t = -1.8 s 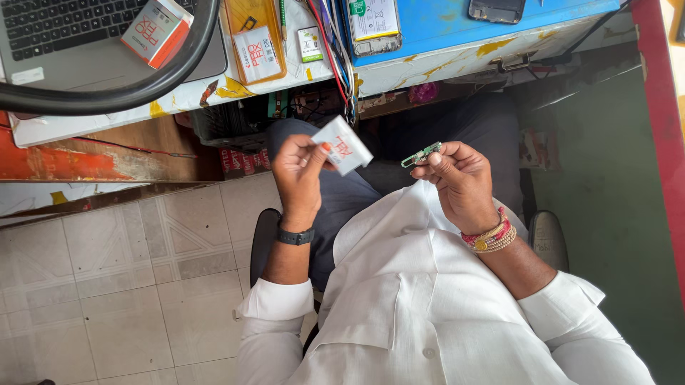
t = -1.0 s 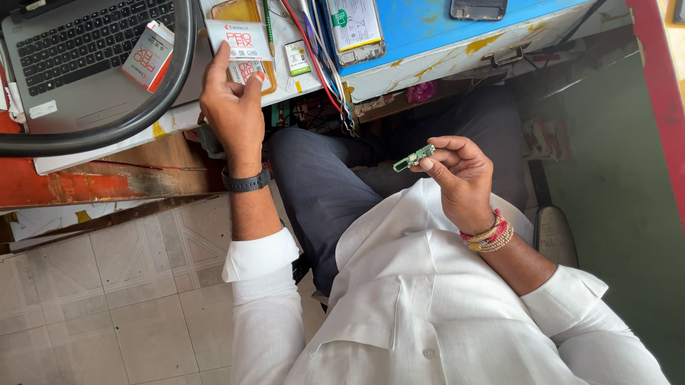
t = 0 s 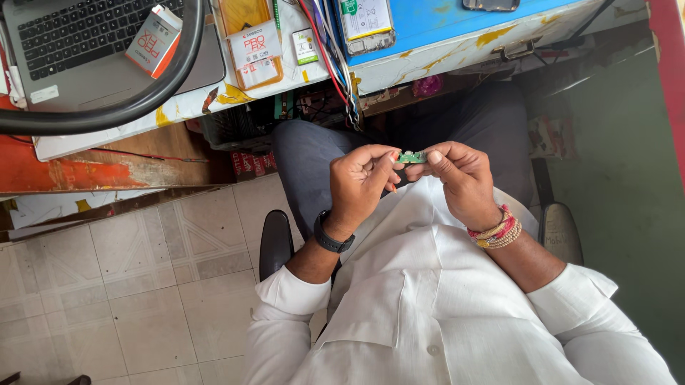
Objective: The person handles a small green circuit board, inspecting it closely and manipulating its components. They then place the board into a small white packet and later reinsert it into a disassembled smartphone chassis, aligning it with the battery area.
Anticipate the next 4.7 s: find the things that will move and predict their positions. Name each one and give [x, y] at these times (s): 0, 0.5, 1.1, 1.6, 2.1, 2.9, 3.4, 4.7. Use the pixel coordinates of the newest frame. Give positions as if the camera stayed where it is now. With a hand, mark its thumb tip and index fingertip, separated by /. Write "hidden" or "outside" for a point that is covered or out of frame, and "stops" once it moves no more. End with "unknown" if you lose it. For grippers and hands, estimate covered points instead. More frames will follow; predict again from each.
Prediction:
small green circuit board: [410, 157] [409, 158] [415, 160] [418, 166] [417, 165] [405, 171] [409, 173] [421, 171]
left hand: [392, 153]/[398, 148] [391, 153]/[394, 149] [410, 163]/[414, 153] [421, 170]/[420, 159] [413, 168]/[414, 159] [409, 171]/[417, 161] [412, 170]/[417, 164] [416, 179]/[418, 163]
right hand: [435, 154]/[424, 156] [431, 161]/[421, 157] [418, 164]/[433, 159] [427, 160]/[435, 157] [440, 156]/[446, 158] [423, 177]/[416, 172] [440, 168]/[436, 174] [435, 173]/[434, 163]

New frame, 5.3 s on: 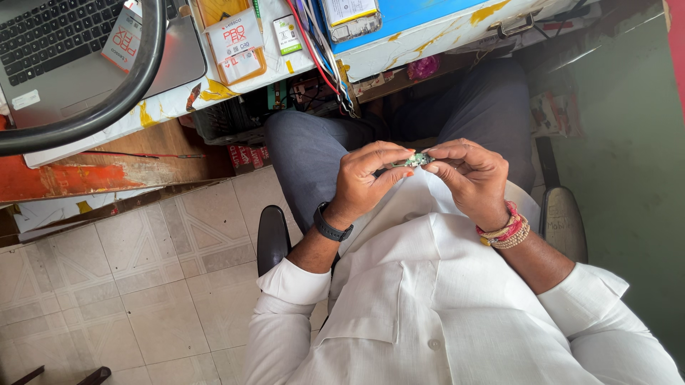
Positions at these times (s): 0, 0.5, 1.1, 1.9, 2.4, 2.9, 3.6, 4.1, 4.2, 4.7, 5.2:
small green circuit board: [414, 160] [422, 156] [420, 154] [413, 134] [360, 115] [352, 55] [360, 53] [354, 50] [352, 50] [356, 47] [358, 49]
left hand: [412, 171]/[410, 154] [410, 167]/[410, 151] [403, 163]/[408, 146] [389, 147]/[394, 130] [357, 129]/[356, 108] [330, 87]/[319, 73] [341, 80]/[341, 56] [339, 64]/[328, 53] [337, 64]/[327, 51] [338, 57]/[322, 41] [342, 58]/[330, 43]
right hand: [429, 164]/[430, 154] [434, 162]/[444, 145] [436, 158]/[439, 143] [425, 138]/[433, 120] [375, 107]/[373, 99] [377, 55]/[373, 46] [386, 56]/[374, 45] [379, 52]/[370, 41] [380, 53]/[370, 40] [380, 58]/[379, 41] [381, 71]/[373, 79]

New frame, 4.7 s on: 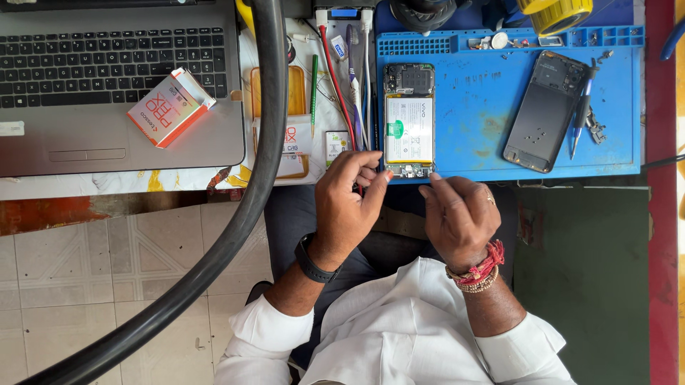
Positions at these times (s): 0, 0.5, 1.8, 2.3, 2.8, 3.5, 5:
small green circuit board: [410, 170] [411, 172] [406, 177] [405, 175] [406, 177] [412, 174] [414, 183]
left hand: [390, 171]/[380, 154] [392, 172]/[386, 155] [395, 191]/[404, 179] [396, 189]/[405, 179] [395, 190]/[406, 180] [398, 190]/[409, 180] [399, 196]/[402, 178]
right hand: [427, 184]/[435, 176] [419, 187]/[408, 187] [423, 194]/[437, 181] [419, 186]/[428, 173] [424, 186]/[426, 171] [431, 182]/[433, 168] [424, 193]/[433, 183]

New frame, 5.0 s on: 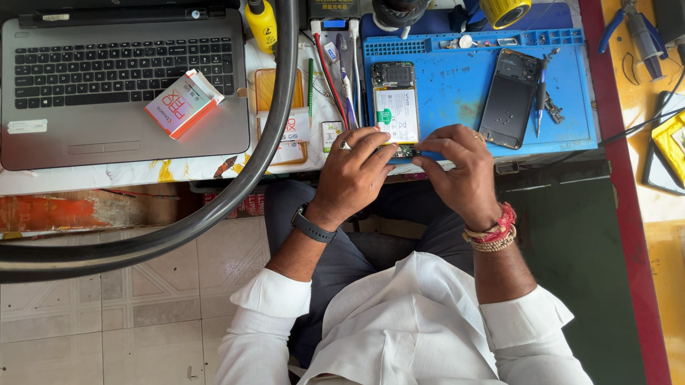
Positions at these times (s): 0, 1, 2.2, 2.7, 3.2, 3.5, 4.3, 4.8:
small green circuit board: [405, 152] [422, 214] [366, 249] [347, 227] [352, 224] stops
left hand: [393, 168]/[394, 148] [395, 201]/[399, 206] [351, 244]/[359, 245] [321, 231]/[341, 231] [326, 230]/[344, 228] stops
right hand: [415, 160]/[421, 147] [449, 233]/[451, 226] [373, 257]/[379, 248] [355, 233]/[357, 215] [361, 230]/[362, 211] stops

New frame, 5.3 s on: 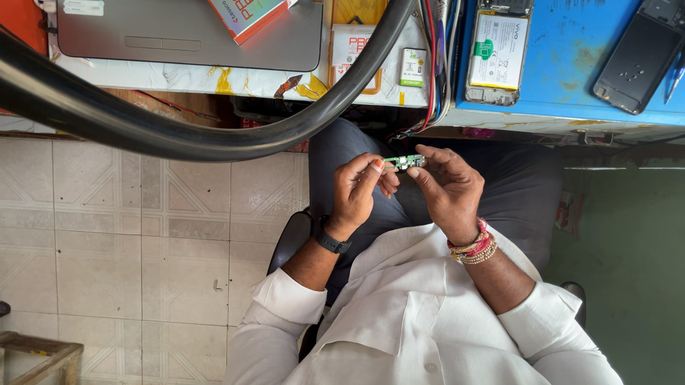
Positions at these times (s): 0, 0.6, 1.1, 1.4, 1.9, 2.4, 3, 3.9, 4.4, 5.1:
small green circuit board: [404, 163] [400, 174] [398, 177] [427, 192] [441, 195] [448, 191] [449, 183] [454, 180] [456, 181] [459, 175]
small green circuit board: hidden outside outside outside outside outside [454, 197] [467, 191] [470, 191] [485, 205]
left hand: [378, 161]/[392, 166] [383, 175]/[387, 171] [395, 175]/[397, 180] [425, 190]/[427, 192] [440, 195]/[441, 199] [441, 186]/[444, 192] [429, 183]/[442, 186] [442, 183]/[453, 187] [439, 176]/[455, 188] [441, 170]/[451, 176]
right hand: [410, 169]/[419, 148] [427, 192]/[435, 177] outside outside outside outside [459, 197]/[461, 204] [478, 192]/[494, 181] [469, 196]/[479, 180] [494, 203]/[502, 193]

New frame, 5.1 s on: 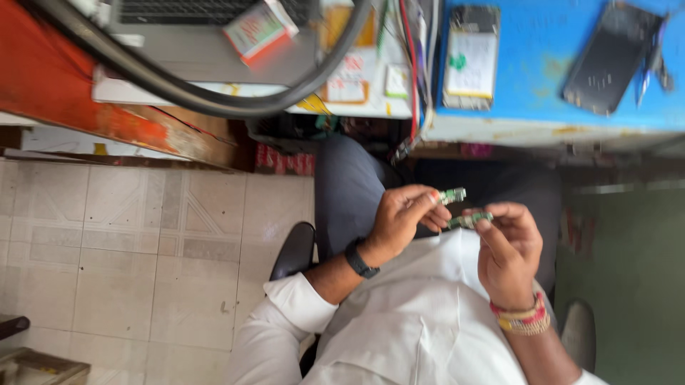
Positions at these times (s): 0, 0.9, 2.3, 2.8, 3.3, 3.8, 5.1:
white PRO FIX packet: [345, 77] [345, 77] [423, 258] [437, 276] [440, 272] [437, 268] [432, 242]
small green circuit board: [449, 197] [383, 178] hidden [467, 266] [465, 260] [460, 259] [458, 240]
small green circuit board: [470, 220] [389, 177] hidden hidden hidden hidden hidden
left hand: [432, 192]/[443, 198] [368, 177]/[368, 180] [425, 253]/[418, 251] [438, 256]/[434, 257] [438, 256]/[446, 247] [439, 246]/[446, 237] [431, 232]/[446, 220]
right hand: [482, 220]/[488, 210] [395, 184]/[396, 179] [442, 281]/[445, 276] [468, 267]/[479, 257] [467, 258]/[470, 247] [463, 255]/[464, 247] [464, 242]/[471, 234]

